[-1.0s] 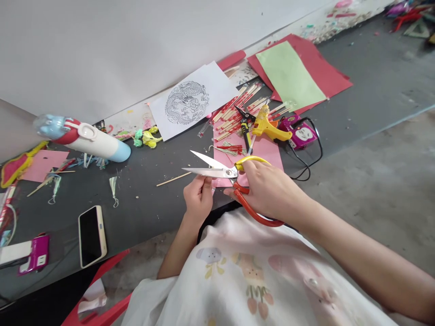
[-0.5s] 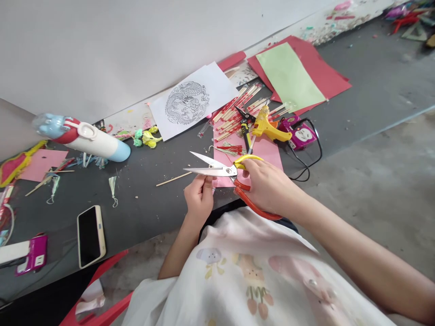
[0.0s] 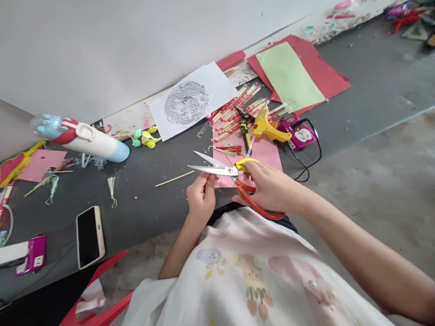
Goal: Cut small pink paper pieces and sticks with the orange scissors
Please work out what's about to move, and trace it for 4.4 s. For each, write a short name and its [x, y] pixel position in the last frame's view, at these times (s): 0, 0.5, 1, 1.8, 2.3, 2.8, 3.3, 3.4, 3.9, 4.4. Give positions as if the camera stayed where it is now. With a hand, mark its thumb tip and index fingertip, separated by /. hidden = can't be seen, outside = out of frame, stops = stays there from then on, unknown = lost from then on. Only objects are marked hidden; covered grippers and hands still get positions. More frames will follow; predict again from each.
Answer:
orange and yellow handled scissors: [235, 172] [234, 172] [234, 173] [235, 177] [235, 178] [234, 177] [234, 177] [235, 177] [236, 179] [239, 184]
left hand: [212, 178]/[217, 181] [211, 177]/[216, 182] [212, 179]/[216, 182] [211, 182]/[217, 191] [211, 183]/[217, 192] [211, 181]/[214, 180] [212, 182]/[218, 184] stops
right hand: [234, 196]/[238, 174] [236, 183]/[238, 171] [238, 182]/[237, 171] [232, 199]/[237, 174] [232, 190]/[238, 178] [229, 187]/[239, 180] [228, 195]/[237, 179] [229, 195]/[238, 178] [232, 188]/[241, 179] [227, 190]/[247, 192]

